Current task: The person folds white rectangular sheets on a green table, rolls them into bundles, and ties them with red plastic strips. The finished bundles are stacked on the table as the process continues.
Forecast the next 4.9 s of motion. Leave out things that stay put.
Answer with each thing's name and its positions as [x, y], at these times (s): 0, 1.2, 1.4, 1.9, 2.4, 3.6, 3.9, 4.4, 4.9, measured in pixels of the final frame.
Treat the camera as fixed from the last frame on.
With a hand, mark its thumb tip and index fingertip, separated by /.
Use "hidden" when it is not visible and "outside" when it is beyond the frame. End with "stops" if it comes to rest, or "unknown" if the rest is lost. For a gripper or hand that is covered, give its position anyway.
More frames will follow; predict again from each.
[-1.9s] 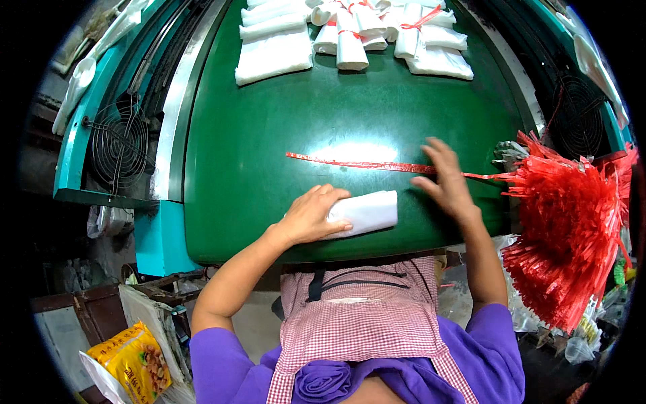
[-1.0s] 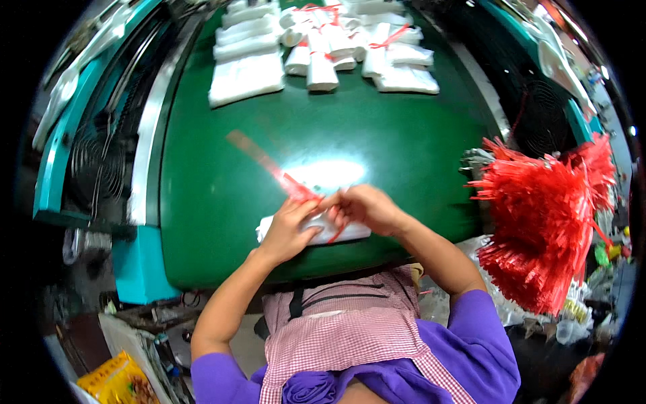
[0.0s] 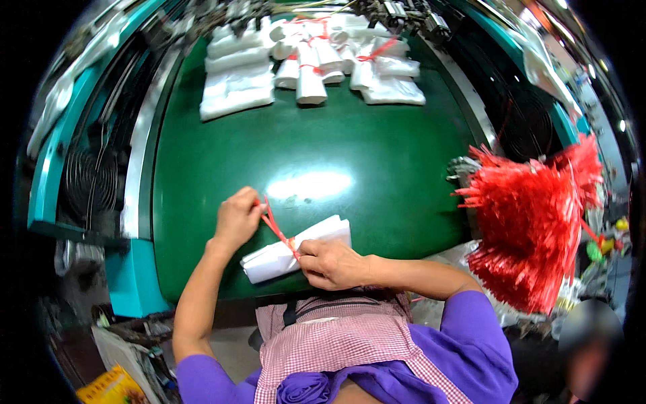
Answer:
white plastic bag bundle: [237, 99] [260, 164] [299, 161] [289, 180] [294, 202] [290, 190] [306, 239] [306, 231] [305, 236]
left hand: [262, 205]/[255, 205] [221, 172]/[217, 165] [244, 183]/[230, 162] [259, 246]/[250, 221] [273, 260]/[272, 258] [292, 222]/[293, 215] [283, 268]/[292, 263] [283, 244]/[292, 238] [273, 231]/[272, 224]
right hand: [309, 275]/[309, 267] [287, 193]/[281, 185] [318, 183]/[312, 174] [346, 269]/[331, 230] [367, 261]/[349, 259] [323, 267]/[317, 235] [332, 227]/[318, 204] [345, 239]/[321, 230] [320, 221]/[323, 215]

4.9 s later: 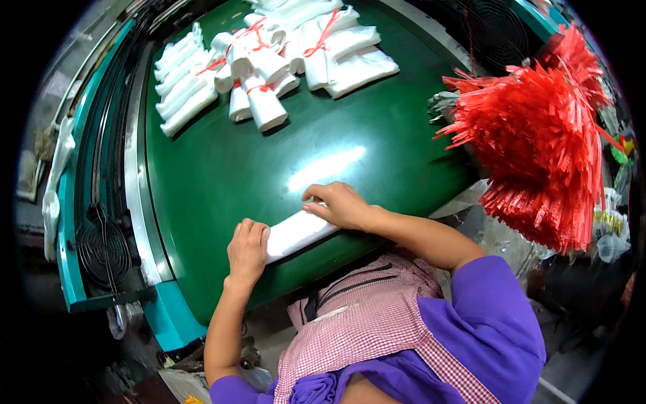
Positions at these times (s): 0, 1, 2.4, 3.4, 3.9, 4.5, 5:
white plastic bag bundle: [295, 233] [253, 235] [286, 240] [229, 74] stops
white plastic bag bundle: [361, 71] [361, 71] [361, 71] [361, 71] [346, 133] [275, 194] [277, 196]
left hand: [269, 236]/[266, 230] [253, 237]/[256, 225] [250, 209]/[243, 205] [223, 212]/[211, 199] [234, 206]/[219, 191] [254, 253]/[258, 242] [266, 263]/[269, 255]
right hand: [306, 213]/[310, 205] [332, 270]/[329, 265] [311, 252]/[286, 230] [288, 114]/[279, 67] [353, 174]/[354, 168] [345, 247]/[318, 213] [338, 246]/[327, 242]

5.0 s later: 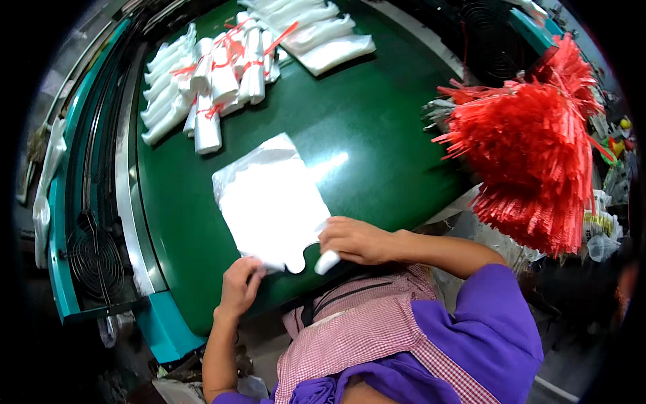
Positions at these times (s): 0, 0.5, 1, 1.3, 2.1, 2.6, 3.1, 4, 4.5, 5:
white plastic bag bundle: [273, 205] [268, 203] [264, 192] [263, 194] [292, 239] [292, 239] [309, 271] [320, 294] [254, 236] [300, 253]
red plastic strip: hidden hidden hidden hidden hidden hidden hidden [360, 208] [303, 188] [279, 193]
left hand: [261, 272]/[263, 265] [287, 271]/[296, 258] [280, 247]/[278, 227] [270, 239]/[270, 222] [290, 261]/[292, 248] [264, 239]/[260, 230] [304, 274]/[298, 261] [308, 300]/[315, 281] [246, 238]/[242, 219] [286, 235]/[286, 219]
right hand: [334, 256]/[323, 252] [295, 246]/[278, 228] [297, 244]/[282, 214] [314, 243]/[308, 231] [338, 232]/[316, 224] [301, 221]/[304, 210] [398, 148]/[385, 153] [327, 300]/[311, 290] [331, 289]/[334, 283] [290, 227]/[289, 236]

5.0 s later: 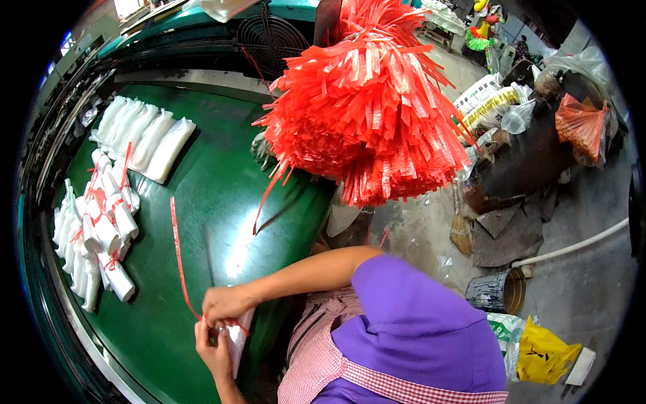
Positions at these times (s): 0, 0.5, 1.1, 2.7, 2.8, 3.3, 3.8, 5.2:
red plastic strip: [189, 301] [193, 310] [190, 332] hidden hidden hidden hidden hidden
white plastic bag bundle: [171, 149] [171, 149] [171, 149] [156, 270] [199, 304] [209, 301] [208, 299] [234, 312]
left hand: [218, 328]/[209, 316] [214, 330]/[214, 333] [185, 325]/[185, 329] [175, 335]/[183, 326] [203, 359]/[206, 351] [235, 362]/[232, 358] [247, 351]/[241, 336] [222, 337]/[221, 328]
right hand: [211, 321]/[217, 328] [220, 340]/[225, 341] [234, 336]/[215, 331] [128, 289]/[107, 262] [233, 317]/[204, 301] [274, 305]/[260, 315] [240, 323]/[221, 317] [246, 302]/[232, 314]

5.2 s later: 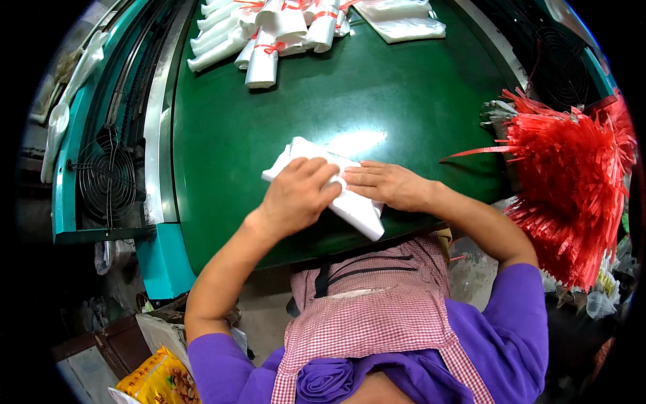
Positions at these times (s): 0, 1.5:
white plastic bag bundle: [328, 188] [316, 248]
red plastic strip: [476, 151] [373, 167]
left hand: [322, 201]/[333, 193] [302, 240]/[312, 229]
right hand: [372, 197]/[349, 192] [331, 274]/[332, 267]

